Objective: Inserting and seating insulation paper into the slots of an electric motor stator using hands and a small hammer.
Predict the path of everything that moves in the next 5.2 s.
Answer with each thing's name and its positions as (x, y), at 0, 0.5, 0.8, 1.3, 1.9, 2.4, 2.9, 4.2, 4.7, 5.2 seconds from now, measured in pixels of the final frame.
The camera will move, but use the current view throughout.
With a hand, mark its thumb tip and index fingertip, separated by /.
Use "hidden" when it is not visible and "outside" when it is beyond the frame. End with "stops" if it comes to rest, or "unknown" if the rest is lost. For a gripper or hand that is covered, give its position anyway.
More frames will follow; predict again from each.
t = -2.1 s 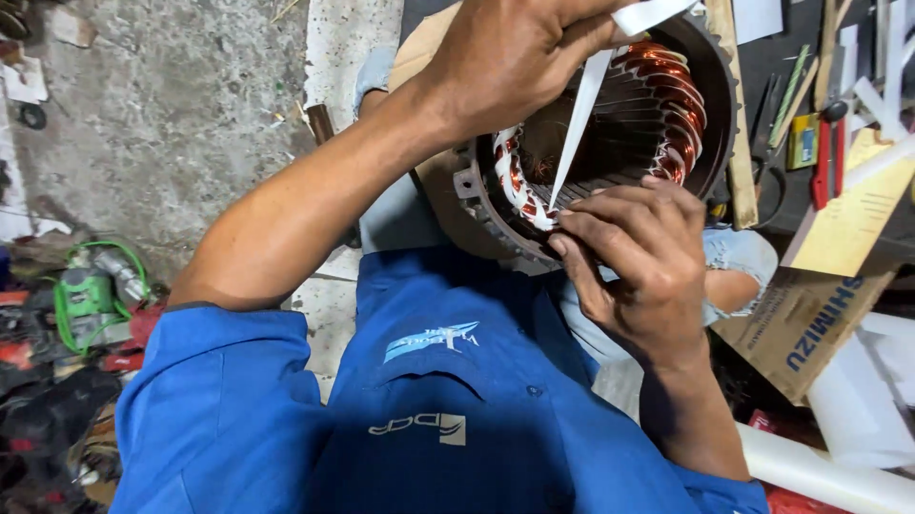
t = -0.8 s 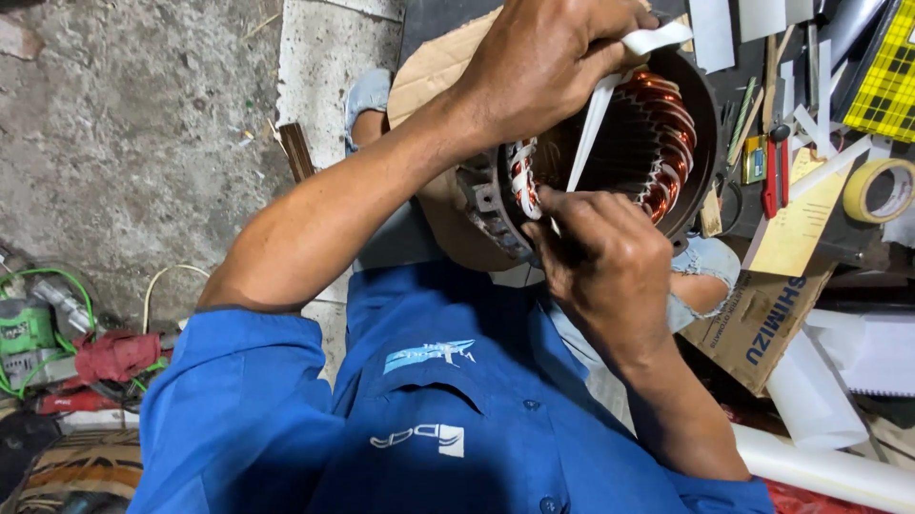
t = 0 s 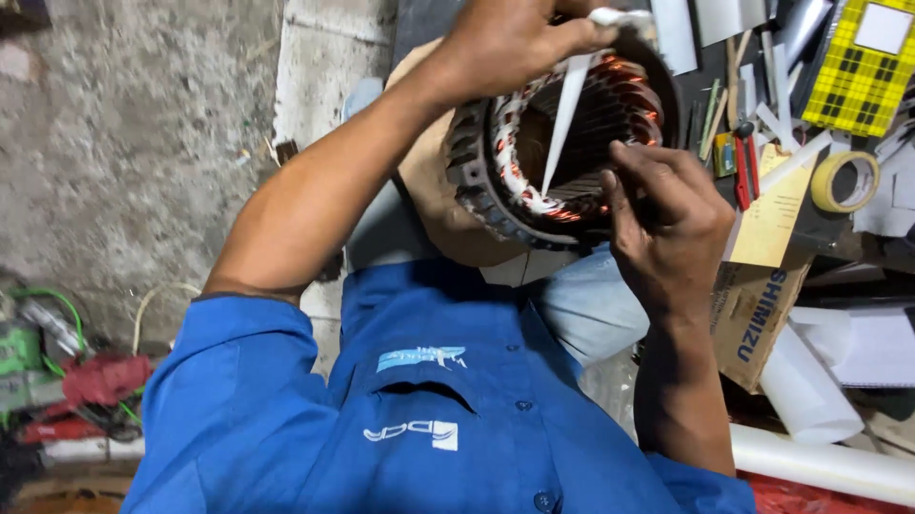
electric motor stator with copper windings: (566, 140) (566, 140) (592, 120) (563, 127) (570, 125) (570, 129) (557, 125) (573, 115) (571, 122) (575, 123)
long white binding tape: (575, 79) (633, 127) (668, 101) (658, 104) (663, 108) (662, 114) (658, 120) (658, 133) (658, 147) (663, 149)
left hand: (606, 32)/(600, 26) (679, 106)/(634, 100) (558, 47)/(553, 51) (519, 86)/(518, 73) (520, 107)/(532, 66) (527, 138)/(530, 138) (546, 241)/(540, 168) (536, 87)/(526, 60) (536, 96)/(529, 63) (529, 98)/(530, 66)
right hand: (609, 177)/(619, 144) (609, 137)/(608, 146) (636, 123)/(633, 135) (631, 131)/(633, 134) (640, 133)/(643, 138) (633, 139)/(639, 136) (623, 146)/(624, 143) (637, 169)/(641, 164) (634, 184)/(646, 163) (635, 185)/(651, 170)

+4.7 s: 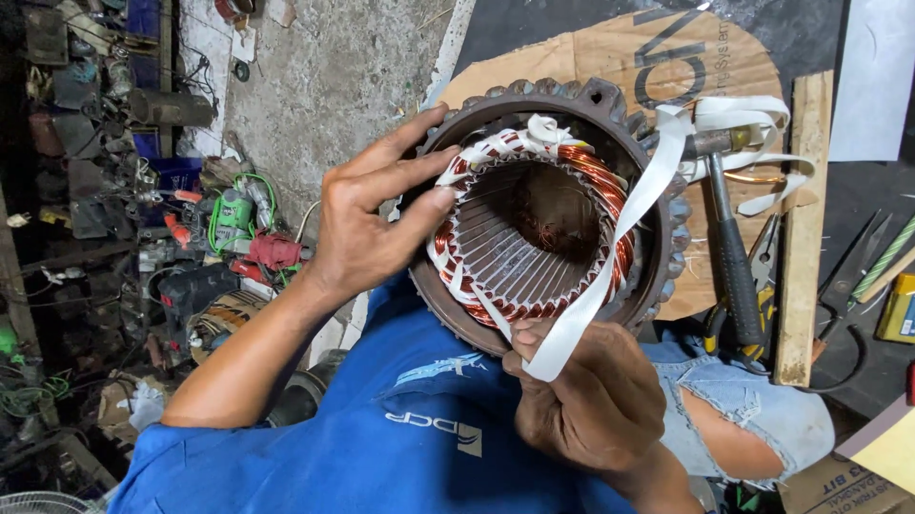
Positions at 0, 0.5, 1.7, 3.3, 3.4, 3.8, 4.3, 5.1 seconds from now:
electric motor stator with copper windings: (540, 221) (537, 227) (436, 241) (433, 226) (431, 222) (420, 219) (421, 224) (456, 202)
long white binding tape: (575, 320) (577, 327) (450, 268) hidden (581, 509) (435, 373) (416, 329) (416, 325)
left hand: (448, 197)/(455, 154) (422, 203)/(454, 159) (414, 288)/(404, 280) (409, 353)/(412, 308) (412, 348)/(412, 306) (425, 338)/(407, 294) (417, 339)/(410, 295) (421, 340)/(415, 313)
right hand: (517, 350)/(521, 339) (516, 353)/(525, 352) (399, 279)/(406, 280) unknown

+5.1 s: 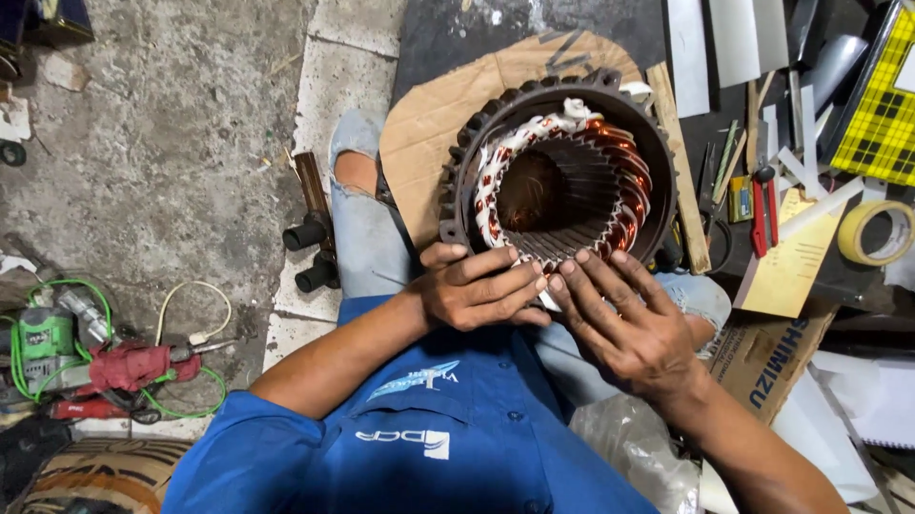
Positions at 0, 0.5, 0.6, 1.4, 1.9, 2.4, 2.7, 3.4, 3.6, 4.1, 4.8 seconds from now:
electric motor stator with copper windings: (558, 186) (570, 184) (571, 184) (569, 200) (570, 197) (569, 196) (560, 204) stops
long white binding tape: (549, 297) (553, 294) (557, 296) (558, 309) (562, 308) (561, 306) (554, 313) stops
small hammer with black grip: hidden hidden hidden (673, 192) (824, 223) (841, 254) (842, 305) (651, 339) (659, 341) (651, 336) (694, 368)
left hand: (548, 312)/(546, 287) (555, 308)/(552, 289) (553, 309)/(552, 289) (560, 322)/(560, 299) (565, 319)/(556, 295) (564, 315)/(556, 292) (556, 321)/(548, 297) (559, 324)/(558, 300) stops
right hand: (572, 309)/(551, 283) (574, 311)/(558, 284) (570, 310)/(563, 283) (673, 204)/(680, 191) (823, 279)/(852, 240) (865, 330)/(860, 301) (820, 365)/(792, 336) (687, 387)/(677, 349) (696, 377)/(677, 353) (716, 372)/(692, 355) (723, 377)/(707, 360)

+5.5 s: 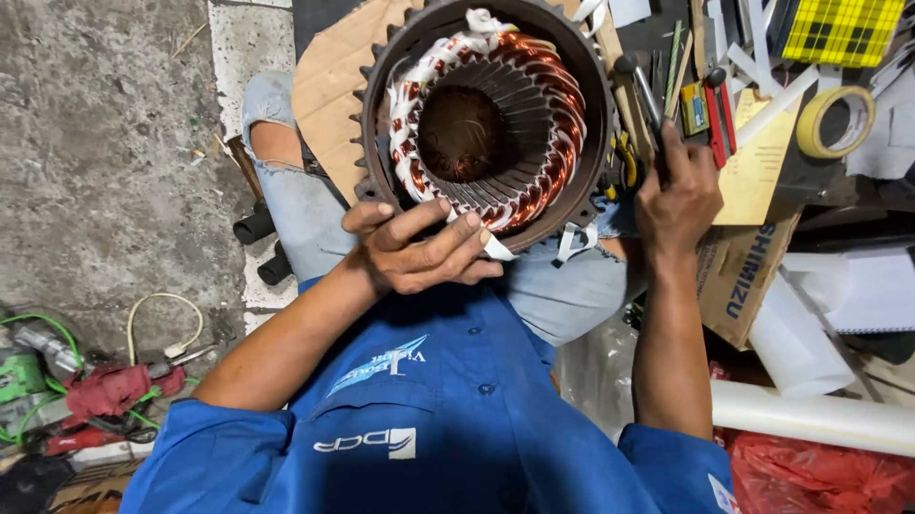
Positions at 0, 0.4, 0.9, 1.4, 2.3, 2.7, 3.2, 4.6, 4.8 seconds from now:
electric motor stator with copper windings: (483, 123) (494, 125) (485, 136) (490, 121) (501, 141) (507, 145) (496, 147) (524, 138) (510, 138)
long white binding tape: (497, 248) (510, 246) (504, 252) (505, 241) (520, 254) (535, 258) (535, 258) (520, 245) (509, 244)
small hammer with black grip: (650, 111) (652, 136) stops
left hand: (499, 261)/(493, 237) (507, 255)/(495, 224) (503, 254)/(488, 232) (503, 249)/(493, 226) (496, 236)/(486, 239) (501, 228)/(487, 241) (507, 229)/(481, 242) (505, 251)/(484, 228) (491, 255)/(479, 224)
right hand: (660, 145)/(668, 126) (652, 162)/(649, 162) (567, 208)/(559, 205) (571, 203)/(565, 198) (547, 212)/(549, 209) (543, 215)/(542, 213) (575, 207)/(563, 198) (572, 231)/(561, 193) (564, 222)/(548, 190)

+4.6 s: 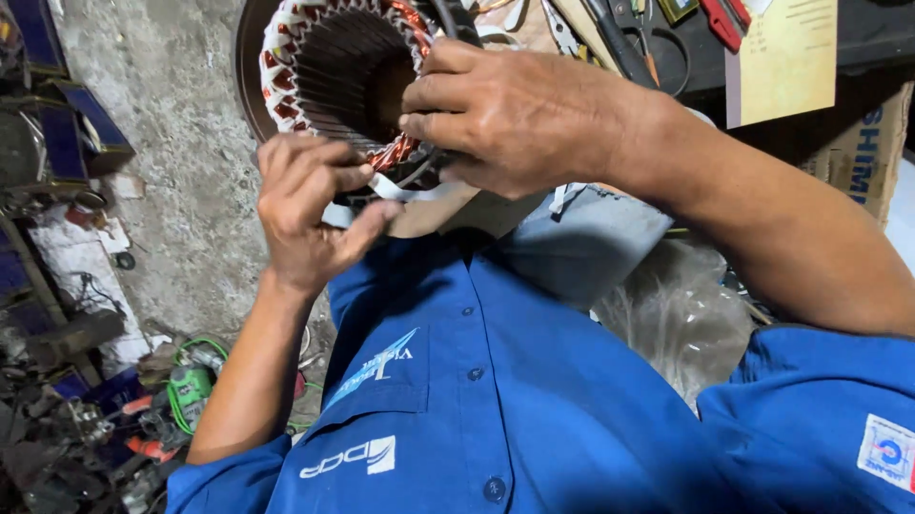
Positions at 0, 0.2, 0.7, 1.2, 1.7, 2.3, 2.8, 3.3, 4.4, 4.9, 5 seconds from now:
electric motor stator with copper windings: (357, 79) (359, 85) (362, 94) (353, 100) (348, 104) (321, 83) (327, 51) (308, 60) (304, 84) (315, 80) (321, 72)
long white binding tape: (400, 191) (403, 194) (406, 197) (400, 201) (392, 210) (364, 206) (368, 182) hidden (391, 244) (383, 206) (385, 200)
left hand: (402, 203)/(370, 183) (406, 211)/(372, 181) (405, 206)/(372, 183) (407, 209)/(374, 185) (405, 215)/(373, 194) (379, 218)/(355, 193) (375, 203)/(355, 168) (362, 202)/(361, 196) (350, 217)/(362, 205) (359, 236)/(347, 195) (370, 229)/(352, 190)
right hand: (454, 165)/(413, 125) (461, 159)/(412, 126) (444, 152)/(410, 133) (443, 164)/(400, 146) (441, 181)/(392, 160) (382, 218)/(360, 177) (367, 181)/(352, 155) (282, 163)/(277, 139) (265, 188)/(260, 165) (367, 218)/(367, 211) (371, 220)/(368, 209)

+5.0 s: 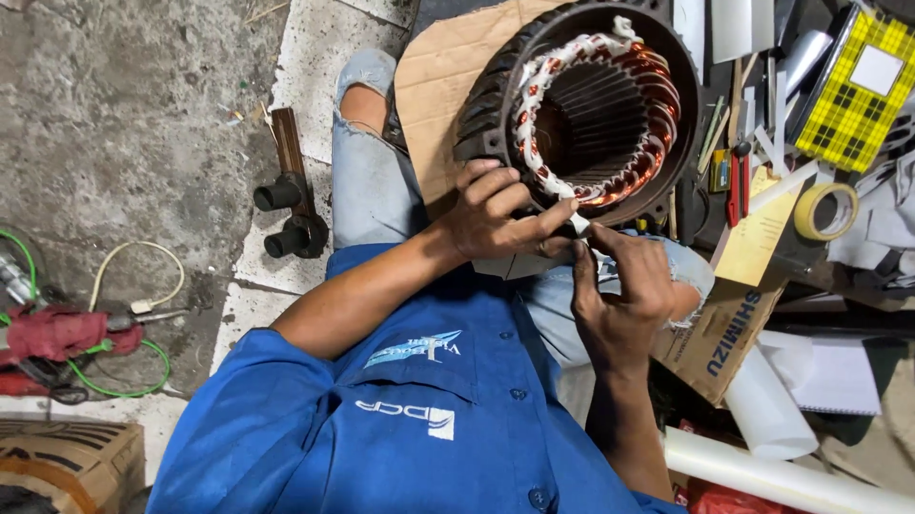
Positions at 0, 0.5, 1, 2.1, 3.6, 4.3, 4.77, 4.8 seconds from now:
electric motor stator with copper windings: (586, 114) (599, 113) (607, 107) (617, 102) (607, 119) stops
long white binding tape: (580, 224) (581, 221) (581, 219) (578, 222) (621, 206) (551, 180) (821, 245) (820, 248)
left hand: (564, 240)/(569, 207) (568, 236)/(577, 202) (568, 238)/(578, 205) (575, 236)/(578, 207) (632, 156)/(619, 169) (757, 141)/(741, 160) (673, 270)/(721, 267) (706, 262)/(757, 247)
right hand: (580, 236)/(591, 228) (584, 241)/(593, 229) (597, 234)/(600, 221) (592, 237)/(599, 216) (696, 183)/(695, 155) (748, 110)/(742, 104) (849, 257)/(859, 244) (836, 259)/(846, 245)

